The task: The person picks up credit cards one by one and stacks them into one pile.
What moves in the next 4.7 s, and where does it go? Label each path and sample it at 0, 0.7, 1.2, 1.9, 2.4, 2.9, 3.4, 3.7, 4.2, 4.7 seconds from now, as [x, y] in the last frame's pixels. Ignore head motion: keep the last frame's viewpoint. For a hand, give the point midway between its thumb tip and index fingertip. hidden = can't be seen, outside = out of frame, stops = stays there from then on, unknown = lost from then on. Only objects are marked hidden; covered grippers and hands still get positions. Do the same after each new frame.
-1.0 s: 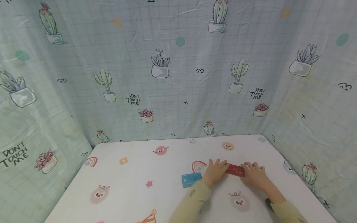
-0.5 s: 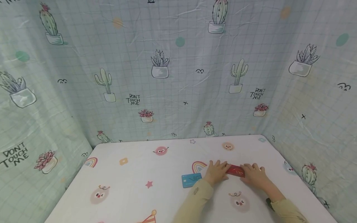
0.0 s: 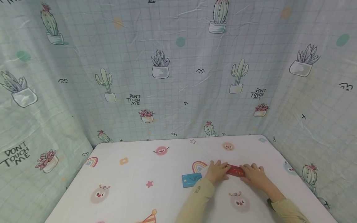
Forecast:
red VIP card: [235, 171] [236, 173] [235, 173] [234, 173] [232, 173] [226, 174] [223, 176] [219, 178] [213, 179] [208, 179]
left hand: [230, 173] [230, 173] [230, 173] [228, 171] [225, 172] [220, 174] [217, 177] [213, 178] [207, 179] [201, 181]
right hand: [240, 174] [239, 175] [239, 175] [238, 175] [235, 175] [229, 176] [225, 178] [222, 179] [217, 180] [212, 181]

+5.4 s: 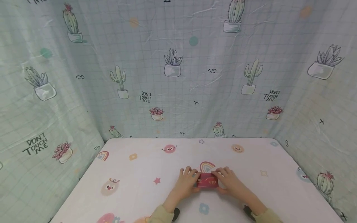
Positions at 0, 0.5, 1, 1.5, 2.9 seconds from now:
red VIP card: [208, 180] [203, 181] [200, 180] stops
left hand: [199, 182] [194, 182] stops
right hand: [213, 181] [208, 181] [205, 181] stops

